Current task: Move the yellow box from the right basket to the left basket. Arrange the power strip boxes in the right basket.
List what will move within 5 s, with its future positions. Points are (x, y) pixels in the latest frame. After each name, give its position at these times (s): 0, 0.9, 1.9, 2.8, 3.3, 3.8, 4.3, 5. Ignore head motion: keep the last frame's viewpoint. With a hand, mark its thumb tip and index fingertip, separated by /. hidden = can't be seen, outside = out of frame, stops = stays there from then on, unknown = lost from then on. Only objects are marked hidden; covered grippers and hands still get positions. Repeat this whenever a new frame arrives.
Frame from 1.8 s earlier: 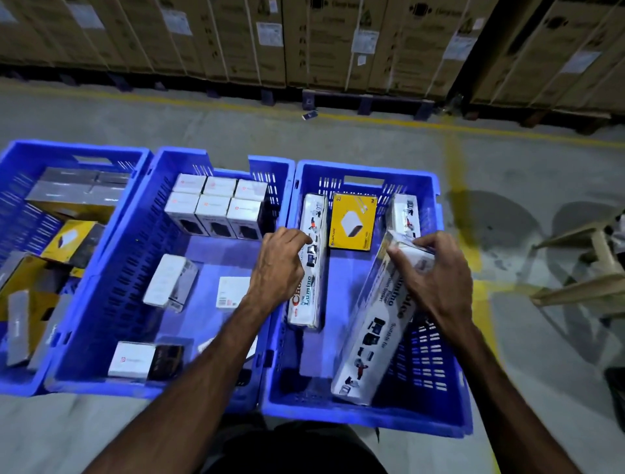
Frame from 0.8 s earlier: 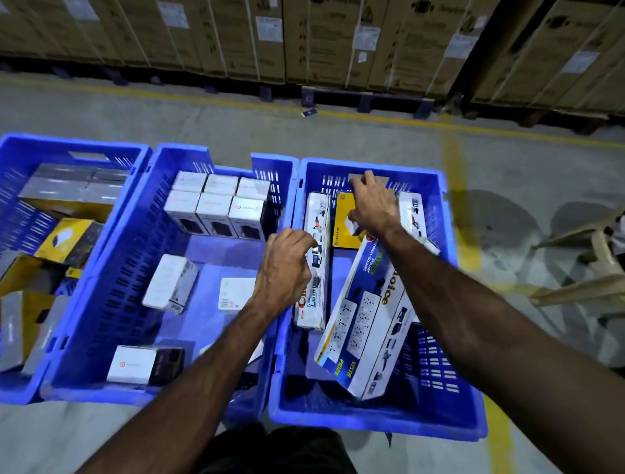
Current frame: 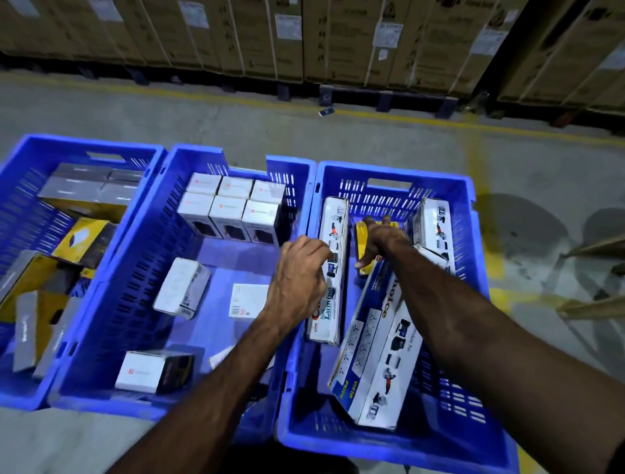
yellow box with gray sides: (369, 242) (372, 195) (36, 260) (84, 262) stops
long Choice power strip box: (386, 342) (386, 342) (386, 342) (386, 342) (386, 342) (386, 325) (390, 316) (395, 267)
left hand: (313, 264)/(327, 256) (309, 268)/(327, 262) outside/(4, 349) (64, 336)/(76, 329) (225, 379)/(234, 378) (332, 413)/(344, 407) (361, 404)/(373, 395) (361, 291)/(381, 216)
right hand: (355, 270)/(368, 216) (387, 186)/(409, 195) (26, 239)/(58, 252) (153, 292)/(149, 297) (342, 387)/(335, 384) (396, 390)/(421, 384) (381, 383)/(413, 374) (408, 354)/(449, 323)

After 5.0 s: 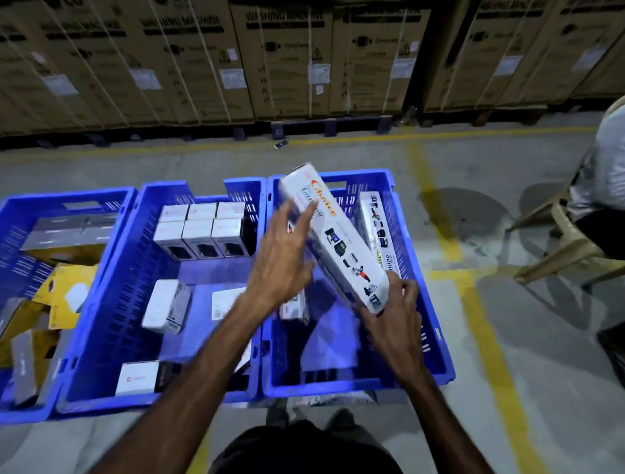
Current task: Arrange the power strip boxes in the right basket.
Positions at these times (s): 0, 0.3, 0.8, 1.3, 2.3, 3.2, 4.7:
long Choice power strip box: (334, 239) (311, 229) (333, 233) (355, 244) stops
long Choice power strip box: (294, 298) (294, 298) (294, 298) (294, 298) (310, 248) (312, 257) (330, 248)
left hand: (311, 261)/(310, 198) (247, 245)/(244, 186) (334, 280)/(295, 266) (379, 298)/(345, 283) (324, 290)/(309, 266) (324, 288)/(286, 273) (344, 316)/(331, 270)
right hand: (357, 304)/(383, 274) (369, 266)/(371, 219) (369, 217)/(380, 192) (396, 238)/(408, 214) (398, 241)/(408, 213) stops

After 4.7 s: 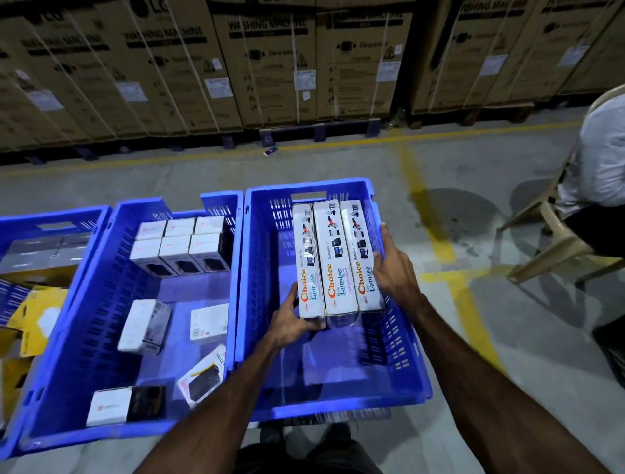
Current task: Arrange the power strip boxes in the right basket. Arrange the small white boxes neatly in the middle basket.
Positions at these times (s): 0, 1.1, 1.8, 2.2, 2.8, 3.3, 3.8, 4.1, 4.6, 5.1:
small white Halley box: (209, 323) (209, 323) (209, 323) (209, 323) (213, 324) (66, 337) (65, 317) (135, 274) (123, 278) (115, 282)
left hand: (324, 331)/(310, 284) (324, 332)/(287, 280) (149, 389)/(143, 367) (121, 377)/(122, 356) (202, 346)/(208, 307) (70, 357)/(124, 335) (89, 335)/(108, 320) (55, 332)/(59, 322) (63, 340)/(67, 336) (69, 339)/(69, 336)
right hand: (378, 254)/(386, 223) (372, 270)/(384, 241) (225, 352)/(221, 339) (177, 365)/(178, 355) (194, 363)/(190, 358) (71, 340)/(115, 297) (88, 327)/(122, 286) (155, 291)/(172, 259) (149, 288)/(156, 266) (150, 280)/(157, 296)

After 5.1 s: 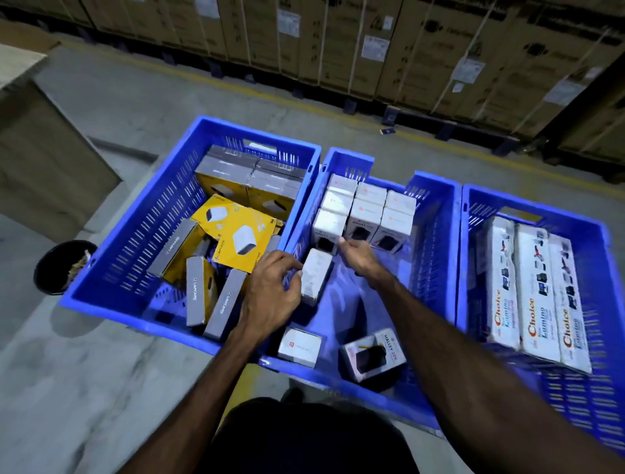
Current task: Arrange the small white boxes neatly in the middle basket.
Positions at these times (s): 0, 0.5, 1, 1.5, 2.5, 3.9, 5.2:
small white Halley box: (315, 276) (315, 275) (321, 282) (367, 288) (335, 277) (356, 240) (355, 244)
small white Halley box: (373, 356) (373, 356) (373, 356) (373, 356) (373, 356) (373, 356) (355, 296)
left hand: (296, 273)/(299, 271) (292, 272)/(297, 271) (294, 271)/(298, 272) (354, 320)/(340, 263) (335, 299)/(310, 263) (322, 298)/(320, 290) (350, 311)/(344, 286)
right hand: (340, 237)/(344, 256) (311, 314)/(323, 262) (314, 295)/(329, 273) (401, 298)/(363, 302) (347, 301)/(365, 294) (367, 259)/(369, 256) (340, 342)/(358, 262)

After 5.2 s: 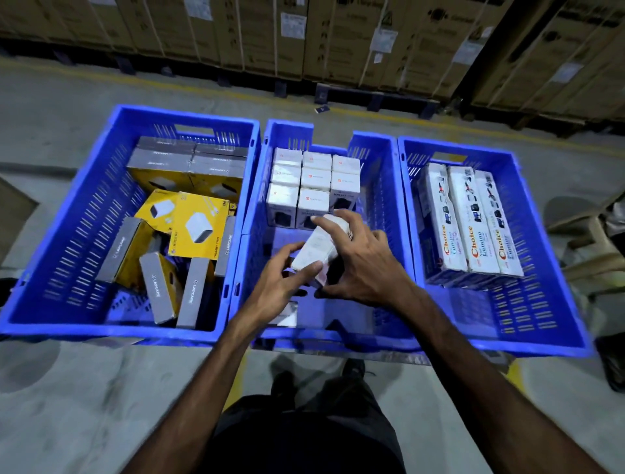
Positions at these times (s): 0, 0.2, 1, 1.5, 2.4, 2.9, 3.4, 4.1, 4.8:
small white Halley box: (320, 248) (326, 247) (347, 225) (343, 210) stops
small white Halley box: (285, 315) (285, 315) (285, 315) (285, 315) (285, 315) (275, 311) (290, 286) (296, 242) (278, 227)
left hand: (318, 263)/(309, 246) (307, 260)/(312, 258) (298, 259)/(298, 240) (278, 256)/(281, 247) (262, 251)/(272, 243) (264, 248)/(269, 242) (259, 248)/(268, 241) (290, 268)/(281, 221) (259, 257)/(262, 228)
right hand: (315, 295)/(317, 217) (317, 274)/(340, 203) (348, 242)/(361, 220) (356, 225)/(361, 205) (299, 290)/(299, 264) (289, 323)/(273, 282) (304, 275)/(303, 264) (320, 235)/(318, 218) (285, 242)/(290, 214)

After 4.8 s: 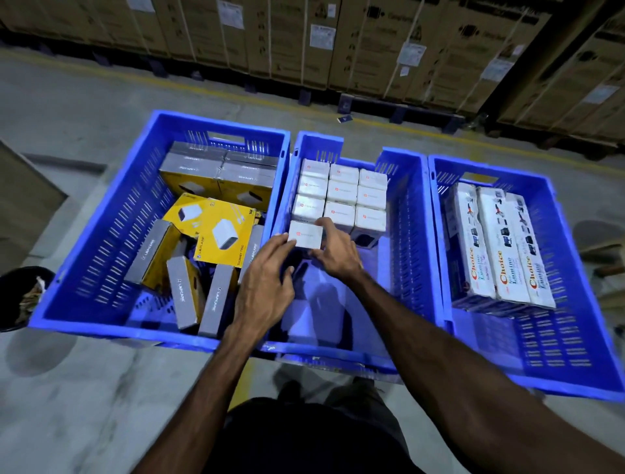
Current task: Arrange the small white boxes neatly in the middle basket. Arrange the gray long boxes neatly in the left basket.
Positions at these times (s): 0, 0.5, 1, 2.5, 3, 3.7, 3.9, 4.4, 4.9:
yellow box with gray sides: (225, 233) (225, 233) (225, 233) (225, 233) (225, 232) (202, 214) (198, 211) (210, 228) (214, 220)
left hand: (285, 270)/(289, 240) (286, 268)/(293, 249) (288, 265)/(295, 251) (190, 215)/(189, 203) (214, 234)/(201, 212) (194, 230)/(202, 206) (185, 193)/(188, 173) (236, 218)/(239, 209) (224, 221)/(220, 223)
right hand: (309, 254)/(316, 226) (315, 244)/(321, 249) (317, 275)/(318, 276) (228, 237)/(227, 233) (228, 237)/(225, 234) (208, 224)/(217, 199) (217, 219)/(229, 201) (233, 239)/(235, 217) (239, 233)/(240, 213)

